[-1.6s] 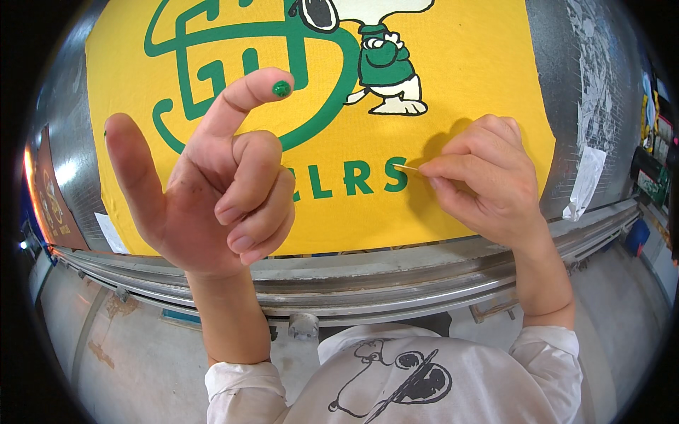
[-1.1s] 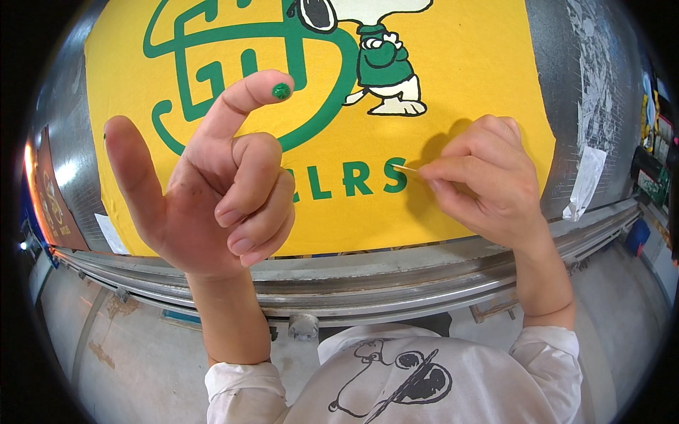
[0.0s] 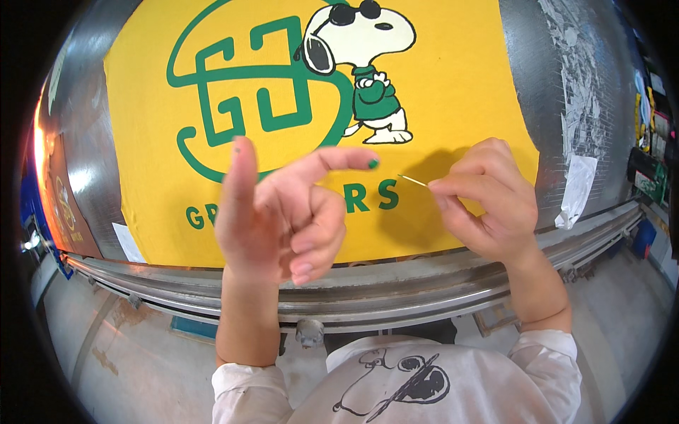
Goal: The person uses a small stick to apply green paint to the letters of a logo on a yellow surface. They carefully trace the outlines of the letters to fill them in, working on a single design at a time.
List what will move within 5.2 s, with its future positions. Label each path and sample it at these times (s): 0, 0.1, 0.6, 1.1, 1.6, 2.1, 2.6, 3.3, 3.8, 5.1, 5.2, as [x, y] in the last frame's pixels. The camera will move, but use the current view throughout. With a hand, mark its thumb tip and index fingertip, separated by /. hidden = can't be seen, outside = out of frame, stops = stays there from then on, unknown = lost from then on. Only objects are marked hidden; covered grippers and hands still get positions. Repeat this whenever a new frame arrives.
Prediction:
small thin wooden stick: [416, 181] [409, 191] [402, 188] stops
left hand: [216, 131]/[364, 152] [188, 133]/[330, 124] [157, 142]/[275, 95] [158, 142]/[279, 94] [160, 142]/[282, 90] [118, 359]/[197, 338] [282, 328]/[313, 331] [297, 312]/[308, 312] [297, 312]/[307, 311] [292, 312]/[307, 314] [288, 309]/[307, 311]
right hand: [436, 196]/[437, 188] [433, 197]/[432, 192] [428, 197]/[423, 192] [429, 197]/[423, 193] [429, 198]/[422, 192] [426, 194]/[422, 193] [427, 192]/[423, 190] [425, 192]/[421, 190] [427, 191]/[421, 188] [424, 191]/[421, 192] [426, 189]/[423, 185]

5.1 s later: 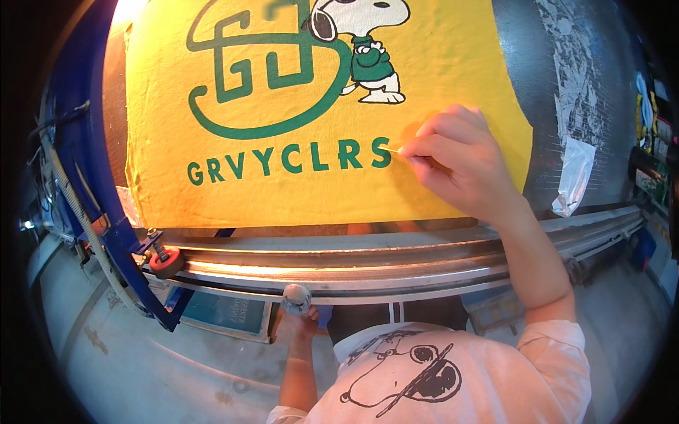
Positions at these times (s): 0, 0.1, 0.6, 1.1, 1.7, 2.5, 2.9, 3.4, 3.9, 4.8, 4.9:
small thin wooden stick: [392, 149] [394, 148] [480, 217] [530, 266] [512, 294] [371, 380] hidden hidden hidden hidden hidden
left hand: [285, 294]/[300, 296] [282, 291]/[300, 294] [281, 277]/[304, 270] [275, 292]/[299, 285] [253, 279]/[277, 275] [230, 274]/[251, 270] [228, 271]/[250, 267] [115, 373]/[99, 357] unknown
right hand: [417, 157]/[413, 155] [418, 154]/[415, 149] [477, 231]/[470, 233] [534, 273]/[528, 270] [498, 301]/[496, 298] [370, 384]/[364, 382] [342, 372]/[340, 366] [283, 369]/[284, 365] [223, 378]/[225, 372] [277, 417]/[276, 409] [288, 421]/[286, 413]

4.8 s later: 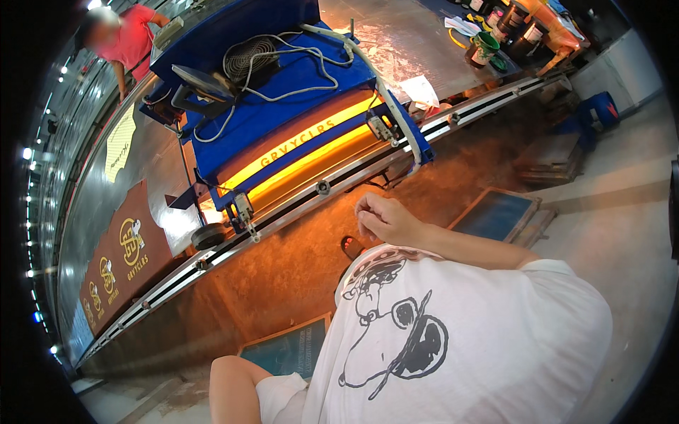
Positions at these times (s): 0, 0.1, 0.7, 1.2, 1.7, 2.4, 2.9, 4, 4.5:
right hand: [361, 216]/[358, 216] [368, 212]/[365, 213] [408, 182]/[407, 185] [417, 177]/[415, 178] [421, 171]/[416, 170] [460, 149]/[455, 148] [459, 143]/[457, 145] [457, 136]/[453, 137] [440, 132]/[435, 135]

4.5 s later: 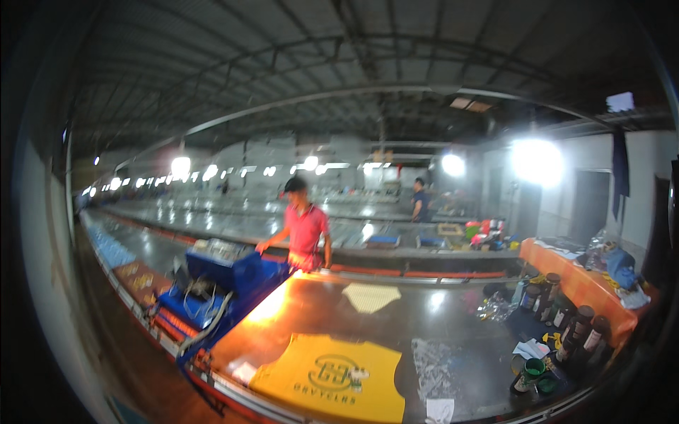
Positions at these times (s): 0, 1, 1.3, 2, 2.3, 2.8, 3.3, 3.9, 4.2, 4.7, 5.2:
small thin wooden stick: hidden outside outside outside outside outside outside hidden [578, 412] [572, 396] hidden
left hand: [310, 421]/[334, 423] outside outside outside outside outside outside outside outside stops
right hand: outside outside outside outside outside outside outside outside outside [542, 421]/[552, 421] [504, 410]/[500, 411]

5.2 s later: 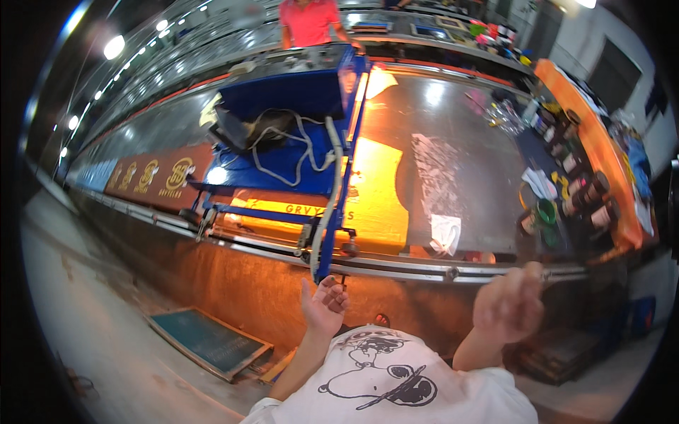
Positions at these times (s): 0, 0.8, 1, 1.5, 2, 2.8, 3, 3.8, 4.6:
small thin wooden stick: hidden hidden hidden hidden hidden [385, 284] [368, 288] [364, 290] [359, 277]
left hand: [299, 279]/[328, 281] [315, 269]/[344, 272] [304, 272]/[335, 274] [293, 271]/[323, 275] [299, 271]/[329, 274] [288, 279]/[328, 274] [288, 276]/[338, 272] [299, 275]/[356, 279] [288, 264]/[341, 265]
right hand: [533, 294]/[528, 292] [435, 283]/[432, 284] [416, 295]/[414, 296] [399, 292]/[396, 293] [399, 293]/[397, 296] [384, 297]/[382, 298] [372, 303]/[370, 298] [372, 301]/[370, 296] [367, 289]/[363, 284]

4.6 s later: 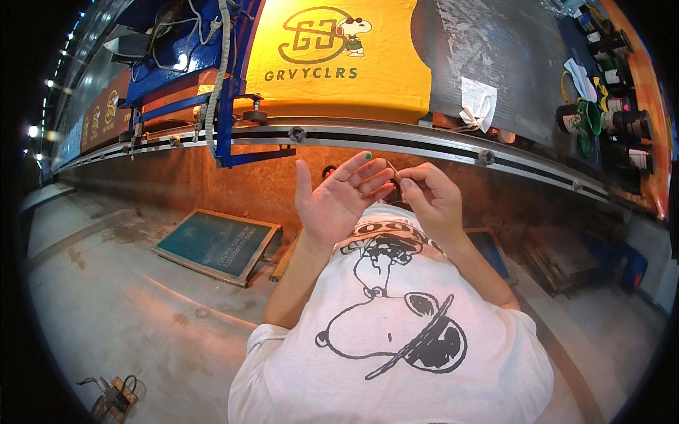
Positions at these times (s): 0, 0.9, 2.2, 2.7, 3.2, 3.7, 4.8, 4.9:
small thin wooden stick: [392, 166] [371, 71] [367, 80] stops
left hand: [291, 161]/[367, 152] [260, 22]/[300, 7] [264, 31]/[300, 20] stops
right hand: [403, 182]/[398, 176] [381, 77]/[379, 73] [379, 86]/[375, 79] stops

